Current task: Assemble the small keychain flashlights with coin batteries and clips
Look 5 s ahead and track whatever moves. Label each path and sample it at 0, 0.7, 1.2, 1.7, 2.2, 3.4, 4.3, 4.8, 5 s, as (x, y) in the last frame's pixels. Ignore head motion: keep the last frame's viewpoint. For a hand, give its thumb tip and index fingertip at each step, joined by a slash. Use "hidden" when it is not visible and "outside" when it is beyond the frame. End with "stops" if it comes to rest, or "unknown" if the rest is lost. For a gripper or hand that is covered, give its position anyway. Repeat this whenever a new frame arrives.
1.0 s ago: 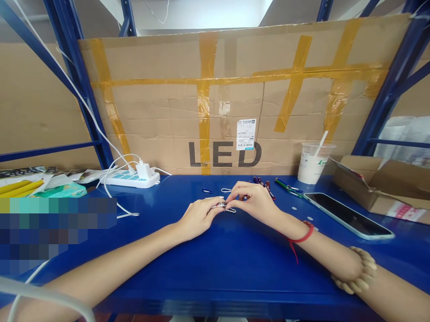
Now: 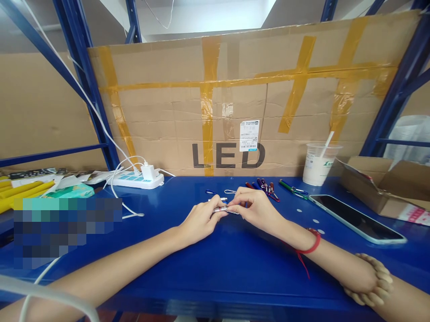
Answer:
small silver keychain flashlight: (222, 208) (222, 207) (223, 202) (228, 209) (229, 215) (220, 208) (218, 204) stops
left hand: (224, 211)/(222, 212) (224, 209)/(224, 213) (223, 201)/(226, 208) (233, 206)/(229, 218) (232, 218)/(232, 226) (224, 210)/(230, 210) (226, 201)/(226, 208) stops
right hand: (228, 206)/(229, 211) (222, 208)/(229, 215) (227, 205)/(230, 207) (232, 206)/(231, 208) (231, 213)/(234, 215) (223, 207)/(219, 206) (227, 199)/(222, 195) (230, 199)/(222, 198) (230, 197)/(222, 197)

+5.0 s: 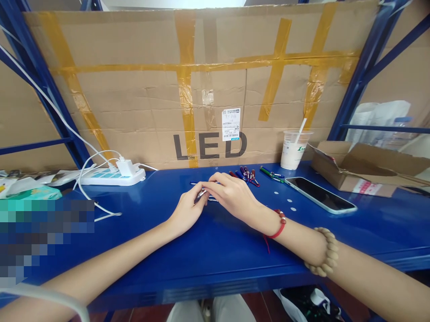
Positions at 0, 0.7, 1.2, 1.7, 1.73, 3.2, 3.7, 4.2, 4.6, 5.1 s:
small silver keychain flashlight: (200, 194) (202, 192) (200, 192) (202, 192) (202, 192) (200, 192) (193, 187) (195, 188) (197, 188) (200, 188)
left hand: (209, 191)/(210, 196) (207, 191)/(211, 192) (207, 191)/(211, 191) (208, 191)/(212, 193) (208, 191)/(212, 192) (210, 188)/(209, 199) (203, 181)/(205, 190) (204, 182)/(205, 191) (205, 184)/(209, 190) (206, 187)/(209, 194)
right hand: (211, 186)/(204, 187) (211, 187)/(203, 186) (210, 188)/(203, 184) (210, 186)/(204, 184) (210, 186)/(204, 184) (208, 184)/(203, 178) (215, 181)/(207, 183) (209, 187)/(204, 189) (212, 174)/(209, 173) (209, 184)/(203, 184)

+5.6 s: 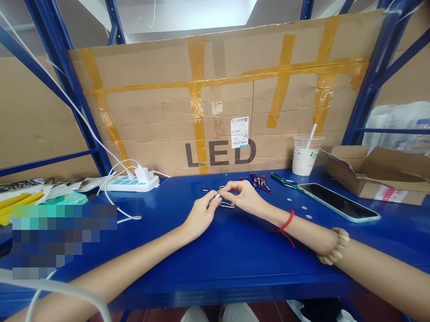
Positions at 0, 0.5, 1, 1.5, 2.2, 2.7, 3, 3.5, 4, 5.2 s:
small silver keychain flashlight: (214, 198) (216, 200) (217, 201) (218, 202) (215, 199) (213, 195) (215, 200) (215, 195) (214, 197) (206, 192)
left hand: (220, 197)/(221, 204) (217, 200)/(221, 203) (222, 201)/(227, 203) (226, 203)/(231, 205) (222, 197)/(227, 198) (222, 192)/(225, 193) (225, 198)/(225, 202) (222, 193)/(225, 195) (223, 194)/(224, 199) (218, 188)/(215, 189)
right hand: (219, 192)/(219, 197) (218, 196)/(219, 203) (221, 200)/(225, 206) (221, 201)/(226, 207) (220, 193)/(228, 204) (224, 194)/(220, 191) (228, 195)/(229, 197) (224, 196)/(219, 191) (229, 193)/(223, 193) (224, 193)/(221, 192)

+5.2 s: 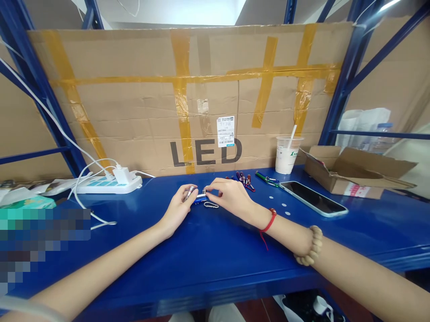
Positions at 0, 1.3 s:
left hand: (200, 188)/(199, 189) (203, 192)/(192, 197)
right hand: (208, 193)/(205, 192) (203, 201)/(198, 198)

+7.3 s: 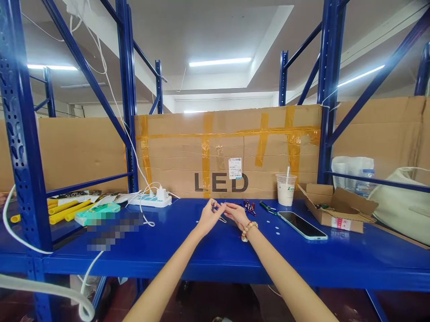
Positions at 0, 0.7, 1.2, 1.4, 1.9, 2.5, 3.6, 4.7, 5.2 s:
small silver keychain flashlight: (216, 207) (216, 212) (216, 215) (218, 216) (216, 215) (216, 213) (213, 213) (212, 218) (213, 218)
left hand: (225, 206)/(222, 209) (218, 211)/(217, 217) (219, 216)/(222, 217) (219, 220)/(221, 219) (217, 217)/(219, 219) (214, 211)/(219, 211) (216, 211)/(217, 211) (215, 219)/(217, 217) (216, 221)/(219, 217)

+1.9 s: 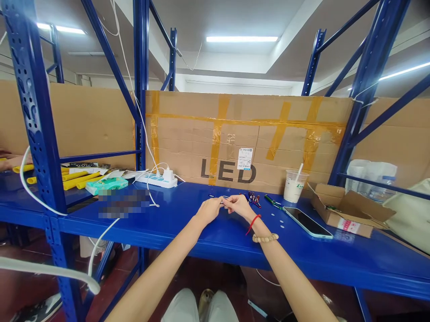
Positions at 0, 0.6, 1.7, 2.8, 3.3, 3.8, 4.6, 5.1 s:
left hand: (223, 203)/(225, 205) (221, 197)/(225, 198) (223, 198)/(223, 197) (220, 205)/(223, 203) (221, 207)/(224, 204) stops

